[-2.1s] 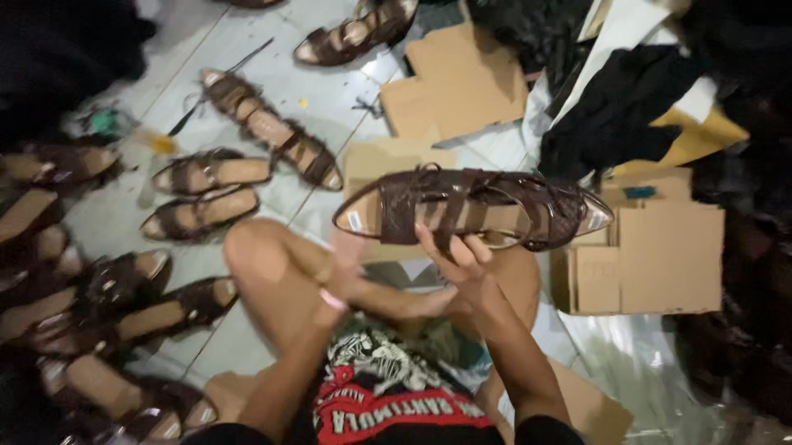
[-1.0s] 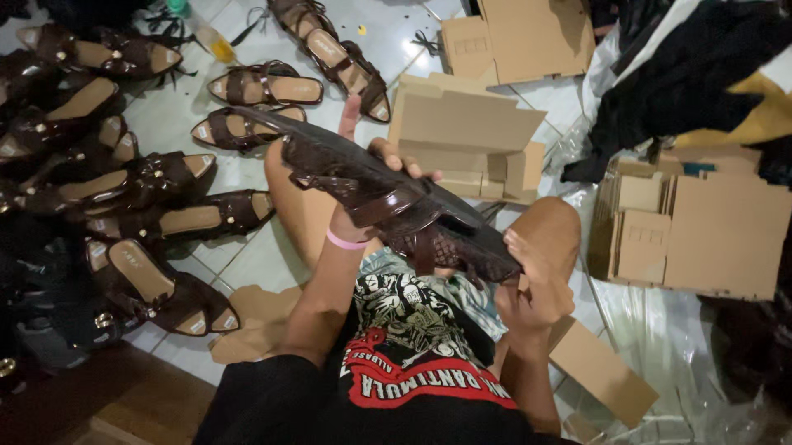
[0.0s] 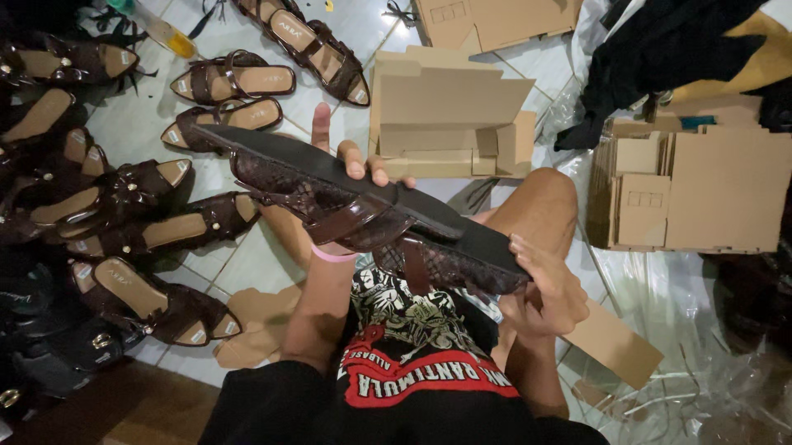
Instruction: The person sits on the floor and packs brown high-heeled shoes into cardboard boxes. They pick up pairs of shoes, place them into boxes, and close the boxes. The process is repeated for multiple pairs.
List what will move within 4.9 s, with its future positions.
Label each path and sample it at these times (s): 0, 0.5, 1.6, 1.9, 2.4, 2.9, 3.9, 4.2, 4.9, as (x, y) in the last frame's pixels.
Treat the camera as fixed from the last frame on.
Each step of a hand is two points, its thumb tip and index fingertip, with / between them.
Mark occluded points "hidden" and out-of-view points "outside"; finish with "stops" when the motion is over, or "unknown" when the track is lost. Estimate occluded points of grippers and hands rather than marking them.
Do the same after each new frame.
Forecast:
brown pointed sandal: (445, 248) (446, 256) (468, 255) (465, 252) (459, 249) (428, 237) (432, 226) (441, 201) (453, 169)
brown pointed sandal: (319, 188) (325, 188) (362, 208) (357, 205) (306, 180) (354, 236) stops
blue lighter: (697, 121) (697, 121) (697, 121) (697, 121) (697, 121) (697, 121) hidden hidden (641, 108)
left hand: (307, 169)/(324, 108) (311, 176)/(332, 120) (361, 163)/(386, 141) (350, 169)/(387, 139) (330, 203)/(285, 159) (432, 285)/(427, 197) (440, 214)/(457, 221) (457, 212)/(457, 198) (463, 206)/(464, 152)
right hand: (514, 275)/(525, 252) (507, 272)/(521, 261) (506, 261)/(541, 269) (504, 271)/(537, 269) (517, 288)/(580, 282) (500, 273)/(535, 265) (669, 119)/(701, 105) (664, 121)/(683, 120) (631, 137)/(663, 113)

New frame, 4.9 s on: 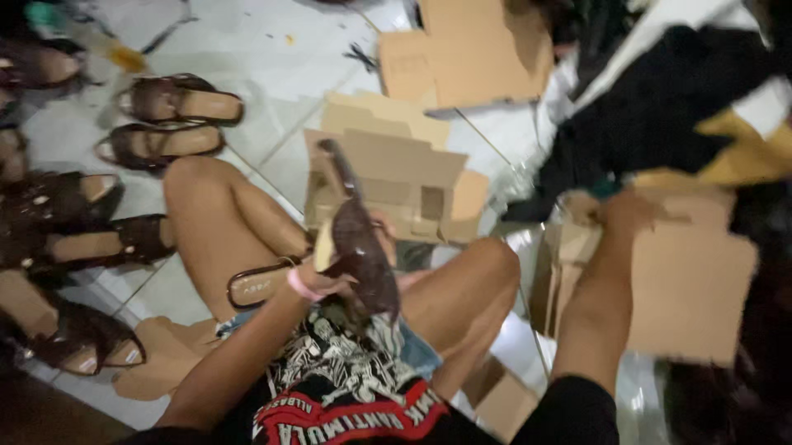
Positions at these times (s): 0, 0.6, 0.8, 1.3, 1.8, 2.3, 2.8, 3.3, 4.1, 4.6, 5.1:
brown pointed sandal: (356, 241) (353, 244) (320, 272) (239, 298) (182, 361) (165, 386) (177, 373) (305, 302) (301, 361) (287, 397) (276, 434)
blue lighter: (605, 189) (598, 208) (544, 279) (368, 362) (305, 387) (311, 376) (343, 359) (603, 297) (564, 325) stops
left hand: (358, 285)/(375, 223) (358, 271)/(368, 229) (319, 282)/(359, 267) (254, 292)/(294, 294) (183, 345)/(255, 345) (211, 381)/(251, 358) (207, 372)/(258, 354) (311, 308)/(355, 264) (322, 382)/(347, 314) outside/(321, 386) outside/(345, 381)
right hand: (601, 212)/(638, 193) (623, 210)/(622, 200) (579, 272)/(562, 255) (393, 352)/(382, 351) (338, 371)/(347, 383) (338, 358)/(344, 376) (358, 353)/(363, 365) (593, 284)/(618, 299) (313, 438)/(326, 409) outside outside

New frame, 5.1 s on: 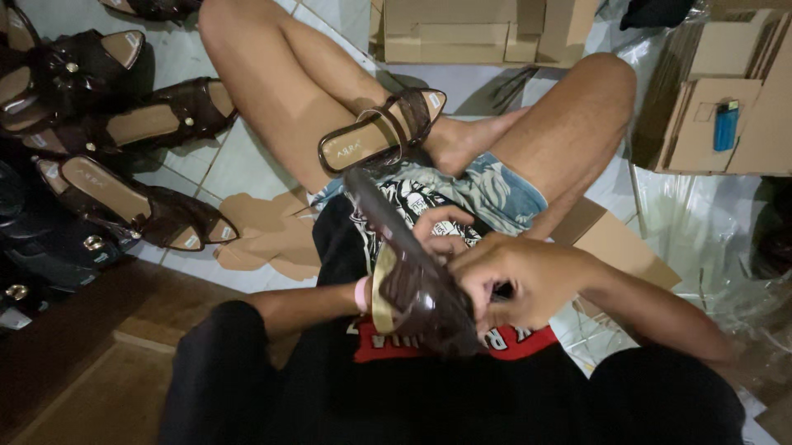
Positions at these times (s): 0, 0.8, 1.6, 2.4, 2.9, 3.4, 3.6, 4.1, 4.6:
brown pointed sandal: (415, 269) (428, 249) (435, 242) (447, 236) (435, 100) (452, 82) (452, 88) (451, 103) (466, 107)
left hand: (456, 290)/(469, 217) (470, 278)/(476, 181) (474, 281)/(492, 191) (483, 286)/(495, 251) (453, 150)/(445, 113) (421, 75)/outside (418, 80)/outside (415, 100)/(333, 3) (423, 108)/(347, 4)
right hand: (475, 329)/(488, 316) (475, 320)/(493, 305) (479, 314)/(501, 303) (484, 325)/(502, 311) (490, 197)/(519, 127) (528, 173)/(502, 147) (529, 170)/(506, 144) (546, 172)/(513, 142) (556, 163)/(521, 134)

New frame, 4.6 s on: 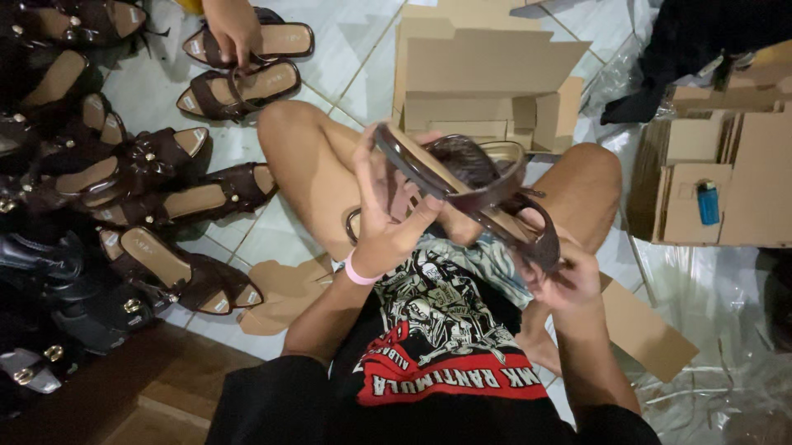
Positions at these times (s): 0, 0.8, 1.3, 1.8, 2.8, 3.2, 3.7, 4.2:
brown pointed sandal: (470, 195) (573, 154) (580, 151) (596, 137) (601, 146) (600, 150) (599, 152) (601, 157)
brown pointed sandal: (359, 224) (432, 165) (481, 166) (489, 192) (469, 227) (475, 231) (492, 195) (482, 132)
left hand: (436, 200)/(378, 126) (419, 236)/(417, 203) (438, 253)/(449, 227) (405, 185)/(428, 170) (387, 180)/(430, 230) (397, 187)/(424, 221) (407, 198)/(405, 171) (502, 209)/(483, 174)
right hand: (553, 240)/(520, 215) (575, 224)/(579, 202) (584, 218)/(583, 200) (588, 219)/(587, 204) (590, 225)/(565, 207) (594, 218)/(580, 199) (581, 221)/(578, 203) (585, 221)/(573, 206)

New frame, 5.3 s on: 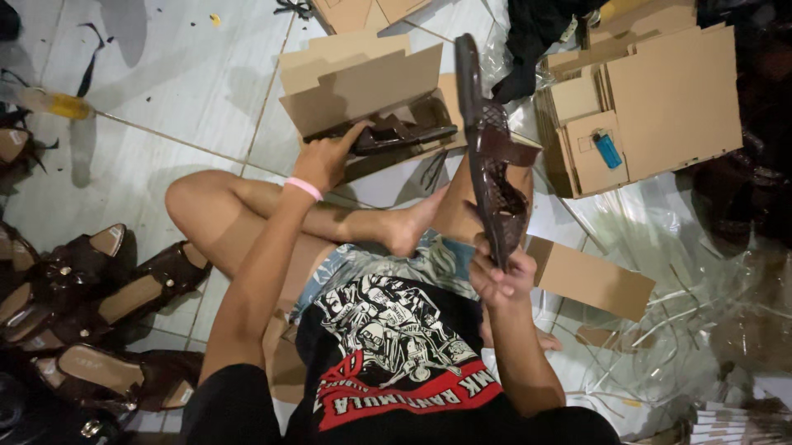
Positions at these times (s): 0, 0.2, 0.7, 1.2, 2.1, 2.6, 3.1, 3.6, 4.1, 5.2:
brown pointed sandal: (491, 155) (474, 157) (476, 158) (497, 150) (386, 134) (372, 121) stops
cardboard shoe box with hinged lid: (377, 121) (377, 121) (377, 121) (377, 121) (384, 122) (379, 122) (376, 106) (378, 108) (383, 109) (371, 107)
left hand: (345, 158)/(363, 121) (350, 162)/(363, 128) (342, 170)/(354, 138) (336, 176)/(352, 170) (352, 172)/(344, 148) (324, 159)/(297, 133) (322, 143)/(306, 92) (320, 145)/(330, 118) (329, 147)/(334, 121) (343, 141)/(305, 81)
right hand: (506, 250)/(475, 216) (489, 278)/(469, 219) (498, 257)/(462, 231) (518, 224)/(518, 201) (433, 132)/(417, 122) (445, 109)/(444, 84) (436, 123)/(423, 98) (445, 131)/(424, 107) (430, 133)/(417, 97) (328, 58)/outside

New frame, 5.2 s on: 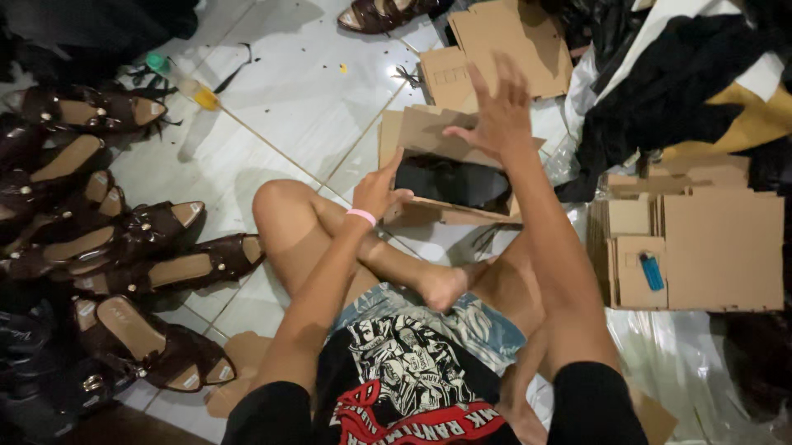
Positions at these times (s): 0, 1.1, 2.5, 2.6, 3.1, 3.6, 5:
cardboard shoe box with hinged lid: (455, 176) (461, 192) (448, 190) (448, 191) (453, 188) (462, 183) (450, 173)
closed cardboard shoe box: (650, 418) (650, 418) outside outside (599, 419) (619, 363) hidden
left hand: (417, 196)/(404, 139) (430, 209)/(438, 197) (400, 223)/(410, 192) (400, 224)/(412, 193) (396, 213)/(427, 202) (412, 200)/(439, 191) (415, 172)/(416, 136)
right hand: (437, 129)/(457, 58) (468, 218)/(455, 189) outside outside (585, 437)/(615, 394) (563, 309)/(579, 290) (479, 199)/(480, 182)

